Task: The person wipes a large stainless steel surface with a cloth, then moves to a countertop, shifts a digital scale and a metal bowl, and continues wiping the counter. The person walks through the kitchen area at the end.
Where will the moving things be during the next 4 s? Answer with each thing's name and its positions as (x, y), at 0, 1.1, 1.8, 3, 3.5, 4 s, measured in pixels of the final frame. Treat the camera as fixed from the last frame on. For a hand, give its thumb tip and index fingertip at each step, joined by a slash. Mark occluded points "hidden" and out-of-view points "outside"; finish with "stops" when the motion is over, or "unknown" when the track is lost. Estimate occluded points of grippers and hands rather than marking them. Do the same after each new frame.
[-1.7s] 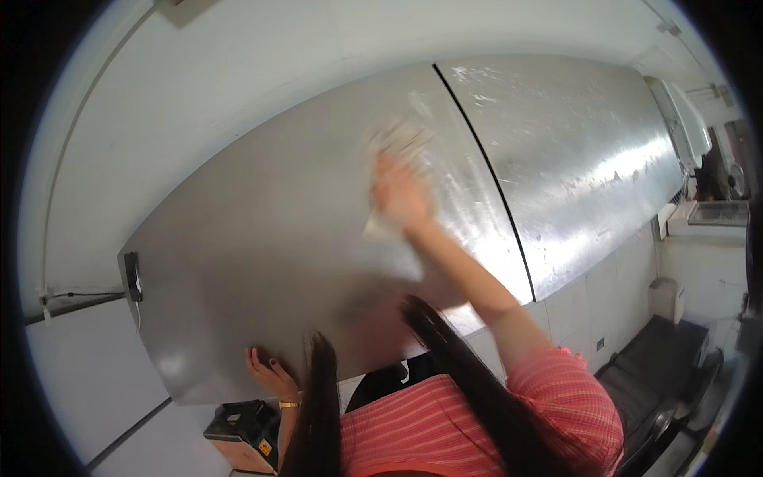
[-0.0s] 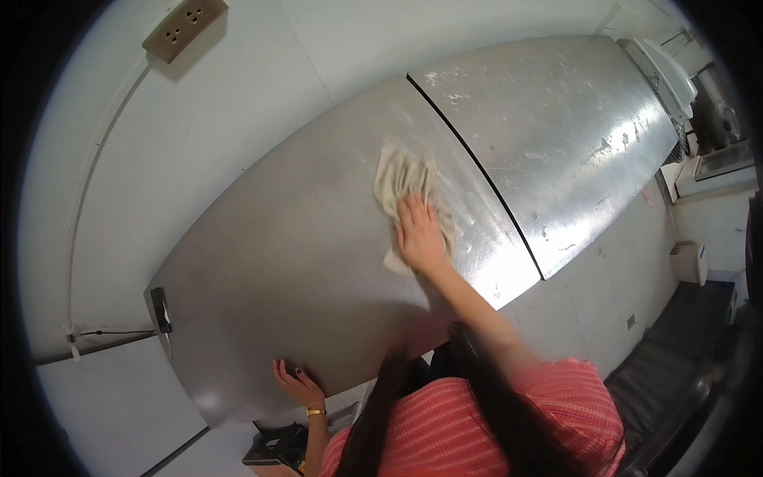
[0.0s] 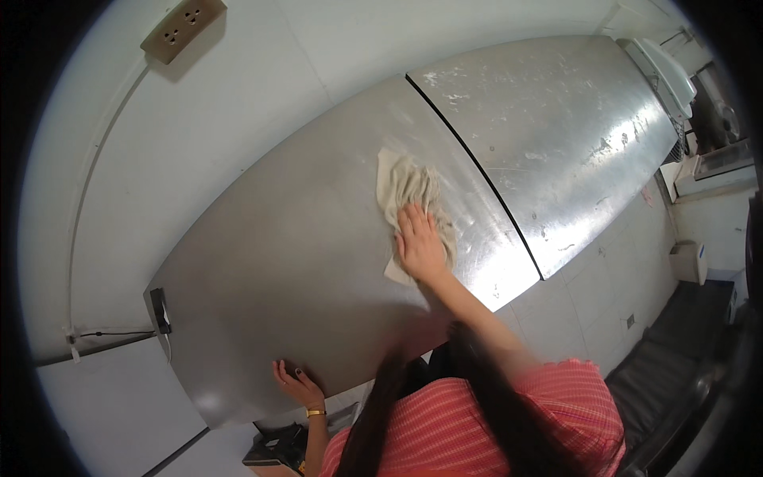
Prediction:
beige cleaning cloth: (414, 210) (389, 221) (515, 216) (497, 188) (326, 348) (214, 396)
left hand: (297, 367)/(282, 360) (295, 391)/(282, 379) (318, 443)/(308, 437) (338, 444)/(326, 439) (351, 458)/(342, 457) (363, 471)/(357, 470)
right hand: (400, 227)/(403, 203) (369, 227)/(379, 204) (508, 222)/(522, 206) (502, 204)/(505, 180) (324, 368)/(317, 349) (226, 406)/(214, 401)

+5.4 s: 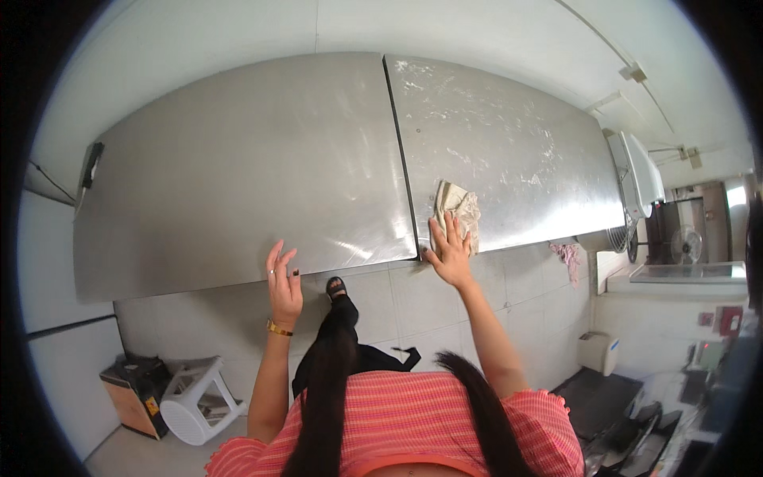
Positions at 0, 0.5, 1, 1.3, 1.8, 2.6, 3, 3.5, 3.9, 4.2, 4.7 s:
beige cleaning cloth: (457, 215) (430, 135) (427, 187) (399, 99) (391, 102) (440, 103) (420, 113) (415, 168) (406, 208) (327, 233) (412, 269)
left hand: (289, 270)/(290, 252) (315, 235)/(312, 222) (343, 241)/(330, 225) (344, 240)/(327, 223) (341, 241)/(323, 227) (342, 245)/(325, 231) (339, 245)/(321, 231) (347, 233)/(326, 218) (342, 292)/(324, 280) (339, 323)/(323, 312) (332, 346)/(316, 337)
right hand: (432, 245)/(437, 218) (407, 124)/(405, 102) (412, 191)/(392, 174) (378, 81)/(374, 63) (377, 79)/(379, 62) (427, 71)/(436, 59) (412, 87)/(415, 72) (400, 183)/(393, 157) (386, 239)/(379, 210) (312, 270)/(299, 248) (416, 241)/(388, 219)

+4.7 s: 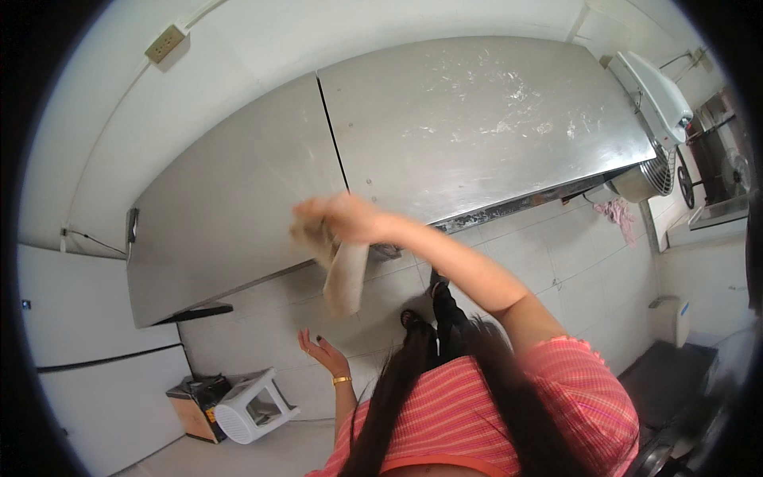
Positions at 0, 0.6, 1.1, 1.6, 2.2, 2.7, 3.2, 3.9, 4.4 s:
beige cleaning cloth: (334, 253) (425, 195) (384, 216) (382, 202) (426, 172) (423, 153) (416, 145) (410, 147) (399, 127)
left hand: (319, 338)/(306, 330) (332, 344)/(323, 334) (337, 332)/(325, 321) (343, 291)/(330, 281) (369, 212)/(352, 206) (378, 209)/(355, 207) (380, 204)/(357, 201) (384, 202)/(359, 200) (386, 201)/(361, 199)
right hand: (332, 226)/(295, 213) (432, 213)/(412, 194) (392, 216)/(367, 206) (366, 229)/(343, 221) (413, 187)/(390, 179) (409, 178)/(388, 164) (407, 152)/(389, 138) (407, 148)/(388, 136) (395, 127)/(379, 115)

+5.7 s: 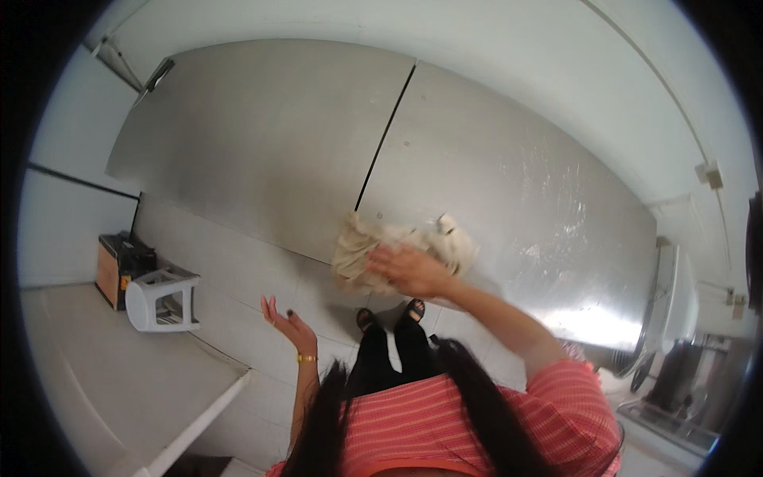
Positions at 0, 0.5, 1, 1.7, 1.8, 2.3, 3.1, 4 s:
beige cleaning cloth: (399, 252) (399, 233) (445, 175) (574, 191) (556, 171) (503, 174) (477, 159) (448, 172)
left hand: (290, 309)/(273, 298) (313, 289)/(297, 268) (396, 251)/(376, 226) (386, 248)/(368, 227) (386, 249)/(368, 227) (383, 247)/(362, 225) (401, 251)/(369, 227) (390, 251)/(366, 229)
right hand: (393, 273)/(369, 255) (382, 258)/(372, 233) (426, 155)/(428, 134) (566, 163)/(572, 153) (537, 150)/(541, 138) (488, 164)/(493, 146) (464, 158)/(467, 137) (408, 189)/(407, 165)

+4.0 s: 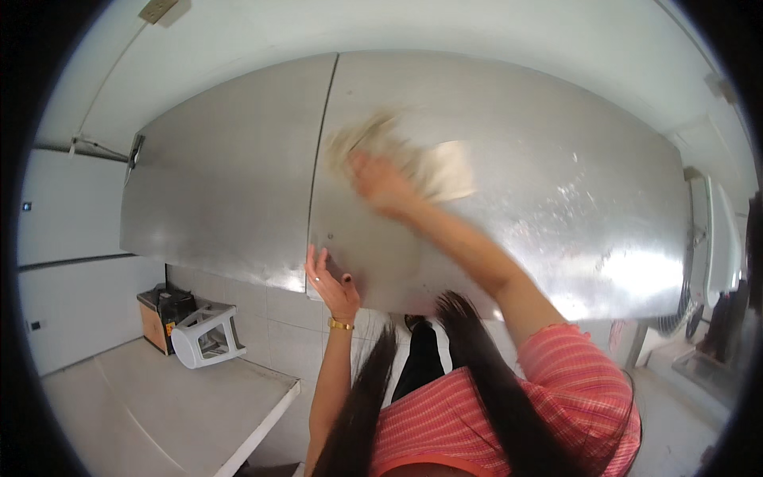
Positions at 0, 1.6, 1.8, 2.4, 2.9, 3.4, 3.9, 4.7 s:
beige cleaning cloth: (399, 161) (467, 249) (434, 258) (644, 271) (509, 240) (499, 219) (584, 141) (517, 241)
left hand: (344, 270)/(320, 252) (329, 357)/(302, 342) (375, 350)/(342, 333) (431, 369)/(406, 358) (476, 308)/(442, 285) (466, 285)/(440, 266) (404, 390)/(386, 389) (432, 389)/(418, 389)
right hand: (361, 194)/(353, 170) (446, 263)/(452, 234) (424, 281)/(424, 254) (635, 258)/(647, 248) (519, 228)/(519, 202) (468, 239)/(461, 213) (566, 145)/(569, 126) (507, 237)/(497, 234)

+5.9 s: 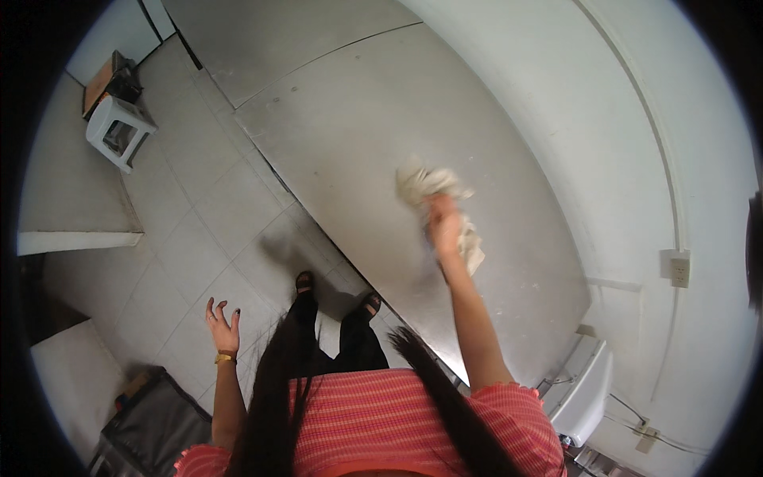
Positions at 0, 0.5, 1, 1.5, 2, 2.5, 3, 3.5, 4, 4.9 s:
beige cleaning cloth: (441, 212) (454, 201) (370, 190) (436, 178) (441, 206) (442, 205) (477, 298) (420, 264) (527, 386) (559, 325)
left hand: (235, 312)/(224, 303) (235, 300)/(223, 289) (243, 295)/(232, 285) (232, 304)/(222, 295) (243, 280)/(233, 270) (231, 291)/(221, 283) (237, 256)/(231, 244) (356, 227)/(351, 195) (350, 280)/(346, 252) (432, 294)/(432, 271)
right hand: (436, 207)/(432, 198) (456, 197)/(459, 184) (356, 199)/(356, 174) (407, 170)/(420, 151) (408, 190)/(430, 170) (406, 192)/(426, 173) (474, 290)/(492, 281) (397, 261)/(415, 241) (530, 370)/(539, 372) (550, 311)/(558, 313)

